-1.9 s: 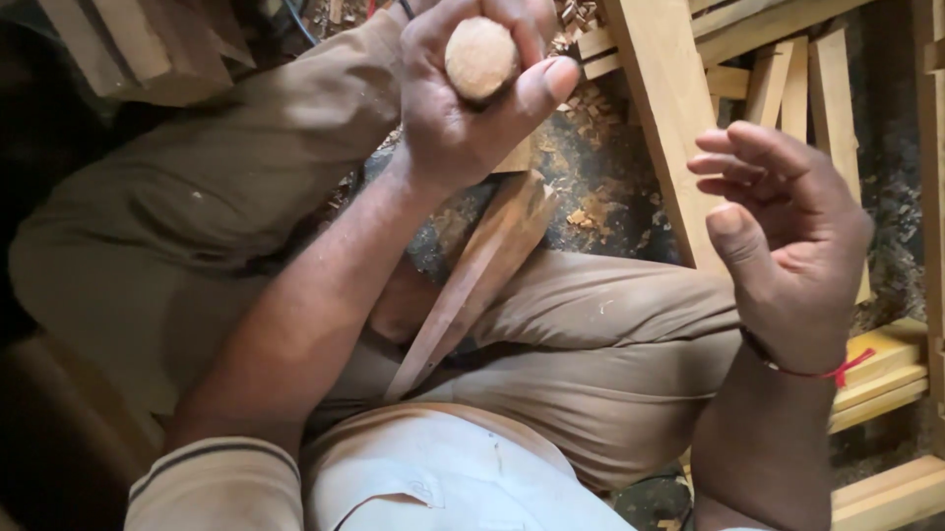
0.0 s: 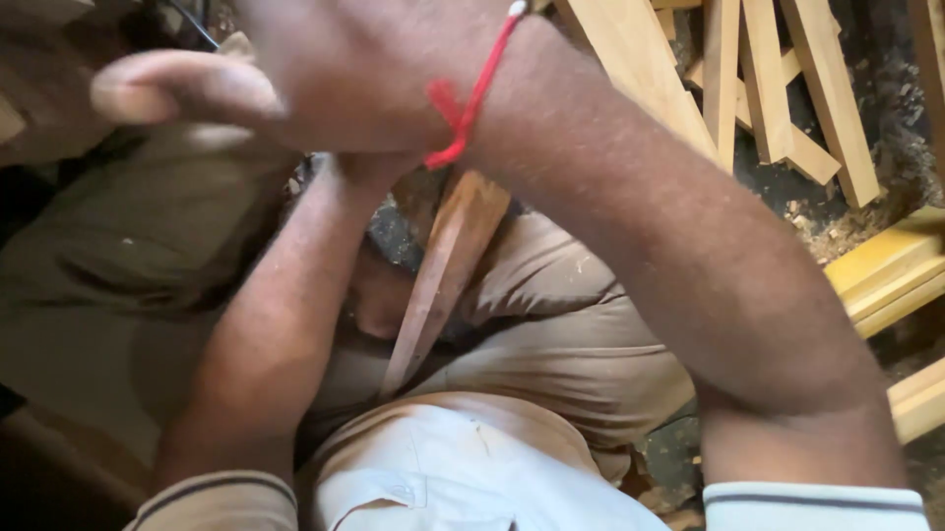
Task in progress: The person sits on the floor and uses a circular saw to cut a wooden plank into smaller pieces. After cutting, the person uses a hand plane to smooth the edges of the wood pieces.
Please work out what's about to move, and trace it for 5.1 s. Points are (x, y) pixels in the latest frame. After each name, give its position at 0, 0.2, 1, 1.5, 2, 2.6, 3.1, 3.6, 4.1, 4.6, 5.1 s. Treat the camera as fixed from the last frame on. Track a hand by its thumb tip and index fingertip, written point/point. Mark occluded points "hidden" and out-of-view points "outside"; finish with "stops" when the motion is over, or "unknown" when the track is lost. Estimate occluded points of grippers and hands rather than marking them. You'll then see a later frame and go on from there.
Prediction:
chisel with wooden handle: hidden hidden hidden hidden outside (800, 103) (824, 138) (875, 218) (884, 232) (894, 236) (897, 228)
light wooden strip with notched ends: (484, 50) (484, 50) (484, 50) (484, 50) (484, 50) outside outside (723, 257) (730, 271) (721, 260) (732, 256)
left hand: (440, 24)/(432, 49) outside/(464, 28) (417, 6)/(421, 38) (496, 1)/(481, 31) outside outside (536, 131)/(548, 107) (536, 277)/(539, 272) (549, 320)/(554, 274) (527, 249)/(535, 243) (540, 262)/(537, 258)

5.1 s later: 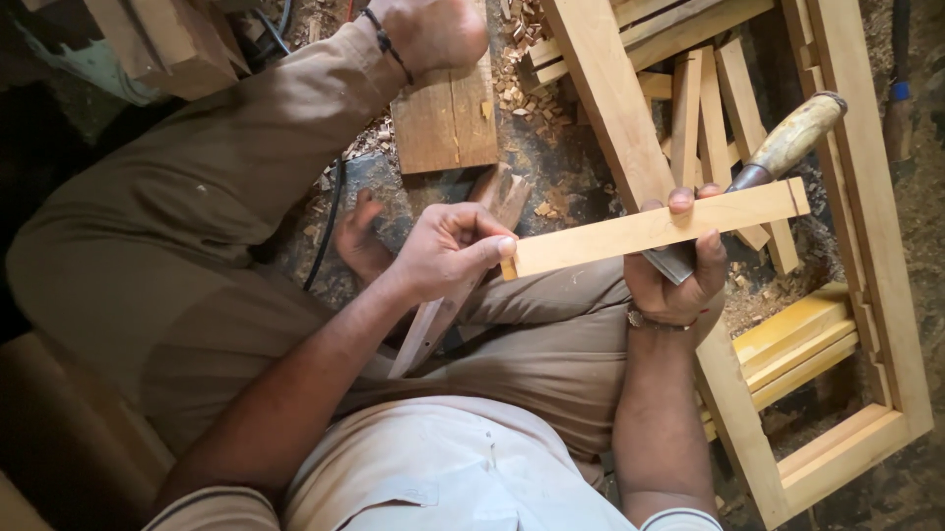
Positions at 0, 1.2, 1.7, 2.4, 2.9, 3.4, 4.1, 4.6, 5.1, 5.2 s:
chisel with wooden handle: (750, 180) (705, 167) (732, 162) (768, 211) (596, 219) (536, 166) (694, 44) (734, 16) outside outside
light wooden strip with notched ends: (654, 229) (642, 223) (647, 210) (641, 208) (404, 110) (564, 13) outside outside outside outside
left hand: (509, 246)/(507, 247) (520, 256)/(537, 253) (513, 231)/(513, 231) (487, 205)/(495, 165) (359, 111)/(389, 103) (530, 96)/(541, 6) outside outside outside outside
right hand: (710, 237)/(705, 200) (714, 208)/(688, 184) (717, 207)/(697, 178) (683, 237)/(695, 204) (498, 258)/(542, 237) (475, 229)/(518, 217) (636, 101)/(693, 71) (663, 89)/(712, 88) (683, 65)/(732, 66) (692, 58)/(736, 62)

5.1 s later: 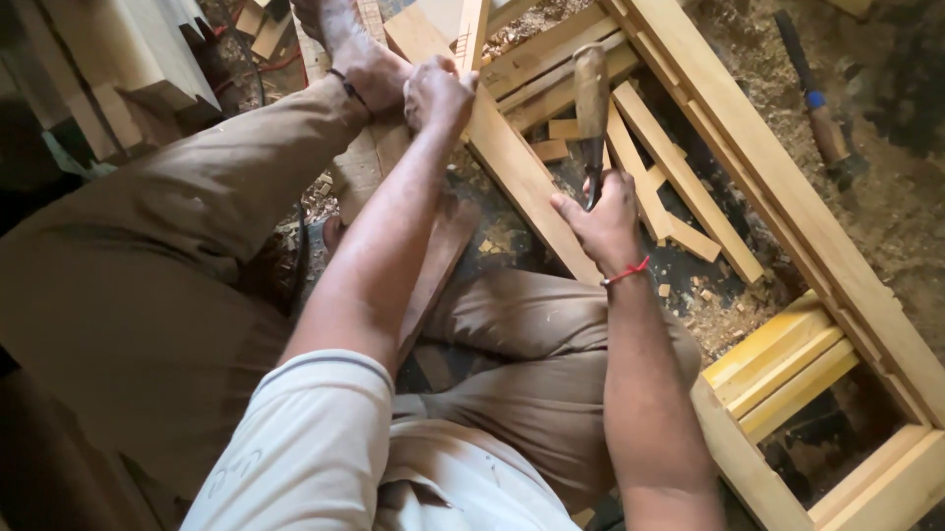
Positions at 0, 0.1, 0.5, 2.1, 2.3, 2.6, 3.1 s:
chisel with wooden handle: (592, 140) (597, 134) (616, 134) (523, 142) hidden hidden hidden
dark tapered wooden mallet: (440, 265) (440, 265) (440, 265) (440, 265) (440, 265) (427, 305) (462, 315)
left hand: (471, 74)/(451, 66) (463, 89)/(445, 81) (444, 73)/(446, 76) (537, 70)/(537, 52) unknown
right hand: (553, 200)/(592, 191) (556, 194)/(594, 189) (561, 193)/(598, 195) (527, 180)/(532, 174) (484, 227)/(492, 219) (420, 324)/(452, 296) (454, 326)/(473, 302)

